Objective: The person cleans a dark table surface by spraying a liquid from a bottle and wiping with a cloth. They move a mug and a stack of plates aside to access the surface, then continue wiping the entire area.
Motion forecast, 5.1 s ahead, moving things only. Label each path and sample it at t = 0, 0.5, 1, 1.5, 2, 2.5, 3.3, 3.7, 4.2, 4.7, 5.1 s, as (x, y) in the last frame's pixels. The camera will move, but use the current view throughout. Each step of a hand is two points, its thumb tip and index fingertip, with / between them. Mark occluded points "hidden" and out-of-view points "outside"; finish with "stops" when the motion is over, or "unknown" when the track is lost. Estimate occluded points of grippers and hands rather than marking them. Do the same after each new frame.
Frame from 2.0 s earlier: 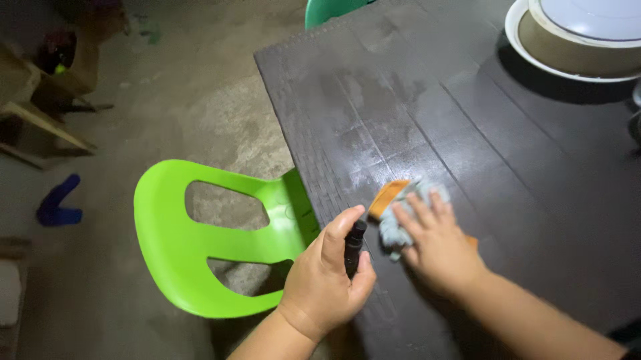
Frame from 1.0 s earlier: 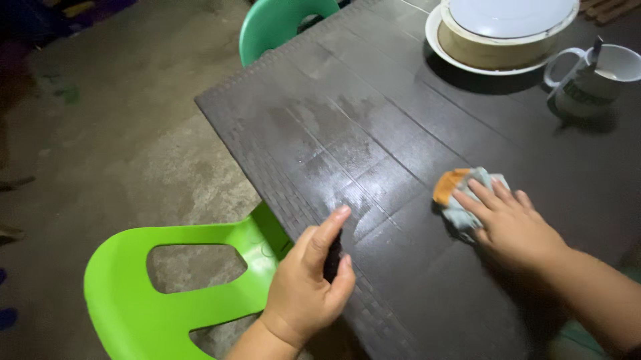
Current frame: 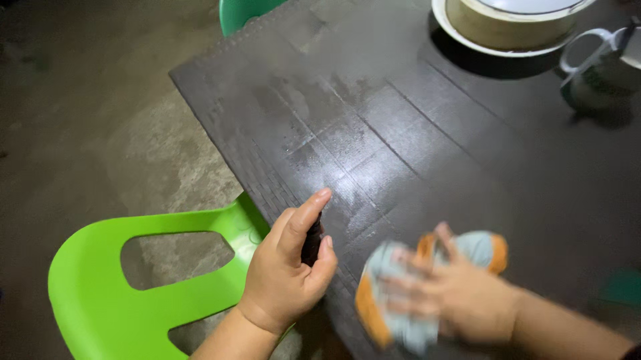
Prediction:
dark brown spray bottle: (311, 246) (316, 234) (314, 224) (311, 225) (310, 209) (307, 205) (310, 207) (305, 205) (333, 174) (344, 161) (355, 157)
light blue cloth with orange trim: (416, 287) (459, 180) (463, 174) (454, 126) (366, 150) (359, 270) (367, 173) (422, 127) (366, 212) (448, 232) (456, 158)
left hand: (329, 243)/(324, 191) (331, 232)/(326, 181) (328, 224)/(321, 176) (326, 225)/(319, 176) (326, 206)/(317, 159) (323, 201)/(309, 153) (324, 202)/(310, 159) (319, 201)/(305, 159) (344, 171)/(338, 122) (356, 162)/(353, 111) (364, 158)/(364, 105)
right hand: (428, 328)/(378, 306) (428, 215)/(435, 164) (466, 214)/(456, 163) (446, 151)/(451, 113) (362, 187)/(349, 145) (369, 311)/(330, 277) (381, 209)/(353, 184) (402, 154)/(399, 122) (349, 260)/(330, 227) (481, 275)/(432, 252) (440, 193)/(433, 157)

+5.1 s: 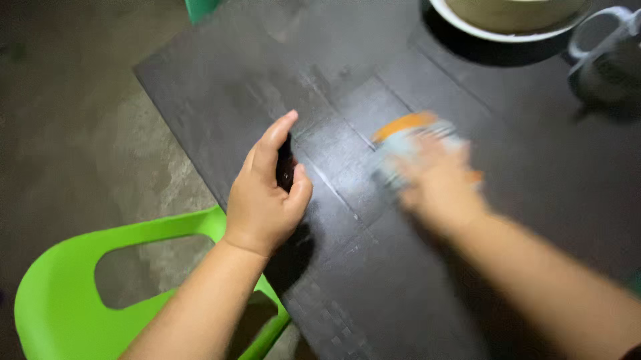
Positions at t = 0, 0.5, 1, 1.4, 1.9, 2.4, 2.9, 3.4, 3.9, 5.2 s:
dark brown spray bottle: (285, 170) (278, 170) (282, 169) (276, 175) (295, 172) (337, 183) (356, 184) (364, 185) (362, 188) (257, 117)
light blue cloth with orange trim: (419, 155) (366, 295) (358, 285) (337, 216) (362, 315) (476, 214) (405, 264) (394, 308) (416, 292) (429, 288)
left hand: (299, 169)/(288, 116) (295, 168)/(283, 115) (300, 166)/(292, 124) (295, 169)/(281, 126) (319, 170)/(308, 123) (360, 182)/(356, 134) (382, 187)/(374, 136) (392, 189)/(392, 134) (386, 191)/(387, 136) (266, 129)/(258, 87)
right hand: (403, 191)/(395, 155) (375, 334)/(346, 316) (378, 326)/(344, 305) (347, 256)/(319, 221) (362, 359)/(338, 339) (473, 254)/(454, 214) (396, 303)/(379, 268) (393, 349)/(368, 325) (409, 336)/(385, 297) (417, 326)/(401, 276)

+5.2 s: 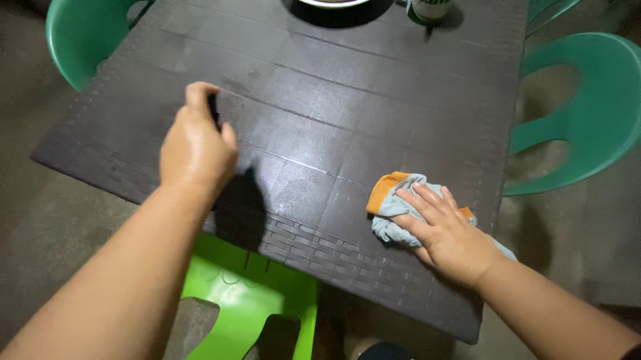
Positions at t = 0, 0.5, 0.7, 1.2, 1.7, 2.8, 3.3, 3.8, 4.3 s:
dark brown spray bottle: (214, 118) (132, 112) (115, 100) (134, 102) (245, 110) (335, 124) (349, 125) stops
light blue cloth with orange trim: (413, 210) (408, 212) (408, 211) (407, 208) (414, 205) (424, 205) (431, 198) (460, 206) (460, 206)
left hand: (226, 125)/(207, 90) (147, 114)/(114, 82) (130, 99)/(90, 67) (154, 100)/(116, 63) (268, 91)/(249, 80) (371, 115)/(335, 79) (376, 125)/(328, 66) (317, 152)/(253, 85) (210, 221)/(158, 153)
right hand: (418, 250)/(388, 213) (415, 251)/(388, 214) (414, 250)/(387, 213) (415, 247)/(389, 210) (412, 247)/(394, 210) (408, 245)/(402, 202) (408, 240)/(407, 195) (389, 258)/(392, 209) (329, 339)/(326, 301)

